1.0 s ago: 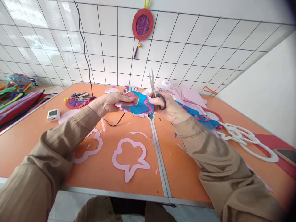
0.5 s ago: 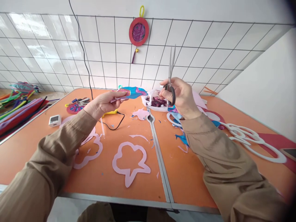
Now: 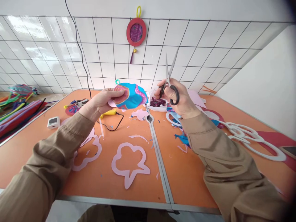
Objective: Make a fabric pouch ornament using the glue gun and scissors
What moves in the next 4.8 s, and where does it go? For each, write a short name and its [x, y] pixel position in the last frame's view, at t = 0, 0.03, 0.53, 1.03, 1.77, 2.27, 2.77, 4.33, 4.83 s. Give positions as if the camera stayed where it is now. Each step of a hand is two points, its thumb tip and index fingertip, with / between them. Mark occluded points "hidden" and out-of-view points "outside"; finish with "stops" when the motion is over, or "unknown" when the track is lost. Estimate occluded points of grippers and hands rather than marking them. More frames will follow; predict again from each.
black-handled scissors: [169, 84] [168, 84] [156, 93] [157, 112] [155, 119] [164, 120] hidden [152, 119] [152, 119]
blue patterned fabric piece: [131, 97] [131, 97] [138, 112] [135, 112] [133, 109] [139, 127] [136, 159] [131, 150] [134, 146]
pink pouch-shaped cutout with green loop: [130, 98] [130, 98] [135, 112] [133, 113] [130, 110] [135, 127] [132, 157] [129, 149] [129, 146]
right hand: [163, 88]/[160, 87] [163, 87]/[159, 88] [147, 97]/[150, 97] [155, 119]/[159, 114] [156, 123]/[159, 121] [152, 117]/[157, 117] [125, 128]/[133, 134] [126, 126]/[133, 134] [123, 131]/[139, 131]

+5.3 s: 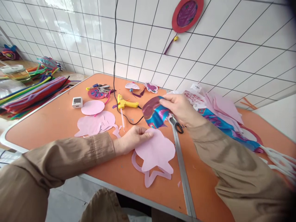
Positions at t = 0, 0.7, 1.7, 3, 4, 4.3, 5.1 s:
blue patterned fabric piece: [156, 112] [112, 111] stops
pink pouch-shaped cutout with green loop: [155, 150] [155, 155] [156, 146] [156, 146] [148, 140] [146, 145] [146, 145]
purple tassel: hidden hidden hidden [186, 101] [191, 96] [197, 101] hidden
left hand: [159, 132]/[152, 142] [165, 142]/[149, 150] [161, 128]/[153, 139] [161, 128]/[153, 139] [159, 133]/[144, 135] [152, 112]/[138, 119] [168, 54]/[161, 64]
right hand: [148, 100]/[153, 106] [158, 91]/[157, 90] [179, 94]/[181, 92] [185, 93]/[186, 91] [204, 84]/[206, 85] [202, 85]/[204, 85] [177, 101]/[178, 99]

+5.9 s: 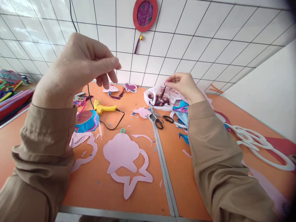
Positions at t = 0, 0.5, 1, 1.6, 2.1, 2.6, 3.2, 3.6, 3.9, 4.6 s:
purple tassel: [162, 94] [147, 108] [150, 112] [139, 109] [140, 114] [144, 114] [142, 103] [148, 105] [152, 110] [148, 111]
small pink bell bead: [166, 83] [146, 90] [138, 92] hidden hidden hidden [133, 99] [136, 98] [139, 97] [145, 94]
left hand: [118, 64]/[118, 72] [147, 88]/[144, 92] [139, 88]/[140, 88] [148, 96]/[148, 100] [152, 97]/[151, 100] [158, 96]/[155, 101] [137, 83]/[146, 92] [137, 96]/[139, 89] [143, 85]/[147, 92] [143, 88]/[146, 93]
right hand: [163, 84]/[165, 83] [143, 93]/[146, 94] [150, 90]/[146, 91] [149, 89]/[149, 90] [150, 82]/[158, 92] [151, 75]/[153, 88] [149, 89]/[152, 89] [146, 93]/[149, 91] [148, 92]/[150, 90] [148, 92]/[148, 93]

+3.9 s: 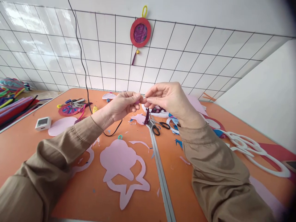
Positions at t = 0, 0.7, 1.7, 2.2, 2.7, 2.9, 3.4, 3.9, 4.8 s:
pink pouch-shaped cutout with green loop: [118, 158] [118, 158] [118, 158] [118, 158] [118, 158] [118, 158] [118, 158] [118, 158] [115, 164]
purple tassel: [147, 116] [144, 117] [141, 119] [140, 118] [145, 110] [144, 113] [138, 112] [140, 118] [143, 117]
small pink bell bead: [135, 104] [141, 102] [140, 103] [139, 102] [140, 103] [144, 101] [140, 102] [145, 105] [148, 104]
left hand: [139, 93]/[143, 99] [139, 96]/[142, 100] [140, 98]/[140, 100] [141, 93]/[138, 100] [137, 94]/[140, 103] [134, 92]/[138, 101] [140, 95]/[146, 104] [121, 133]/[123, 132] [119, 140]/[121, 139]
right hand: [144, 99]/[145, 98] [144, 100]/[143, 101] [143, 102]/[137, 100] [141, 102]/[142, 104] [141, 91]/[151, 92] [145, 88]/[154, 89] [142, 96]/[142, 92] [143, 94]/[148, 93] [143, 96]/[147, 95]

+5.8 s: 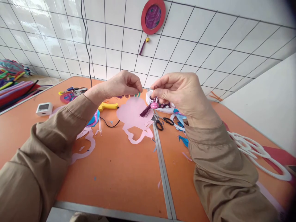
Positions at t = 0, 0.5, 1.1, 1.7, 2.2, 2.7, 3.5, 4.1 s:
pink pouch-shaped cutout with green loop: [134, 113] [135, 103] [138, 104] [143, 94] [142, 88] [149, 78] [148, 74] [152, 72]
purple tassel: [146, 112] [148, 115] [141, 115] [142, 110] [139, 112] [146, 104] [155, 109] [153, 107]
small pink bell bead: [154, 105] [144, 104] [147, 103] [150, 100] [150, 102] [156, 96] [150, 96] [148, 97]
left hand: [137, 94]/[140, 94] [138, 79]/[142, 75] [138, 79]/[141, 76] [149, 82]/[138, 89] [149, 76]/[140, 84] [151, 89]/[152, 86] [146, 81]/[150, 82] [153, 88]/[153, 87]
right hand: [146, 93]/[151, 90] [135, 95]/[146, 95] [140, 93]/[149, 93] [142, 87]/[150, 89] [142, 89]/[150, 90] [151, 82]/[156, 84] [152, 83]/[153, 88] [149, 85]/[151, 85]

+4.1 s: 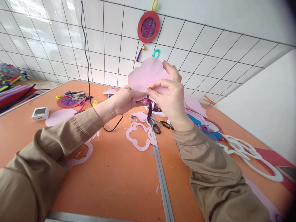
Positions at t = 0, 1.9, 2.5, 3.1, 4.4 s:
pink pouch-shaped cutout with green loop: [148, 79] [151, 83] [152, 87] stops
purple tassel: [150, 111] [146, 115] [140, 114] stops
small pink bell bead: [145, 102] hidden hidden hidden [145, 110]
left hand: [150, 93]/[150, 93] [155, 101]/[152, 95] [155, 98]/[150, 97] [156, 102]/[149, 102] [155, 90]/[149, 97]
right hand: [146, 90]/[148, 90] [149, 87]/[154, 70] [148, 91]/[156, 83] [149, 92]/[155, 85] [146, 92]/[154, 81]

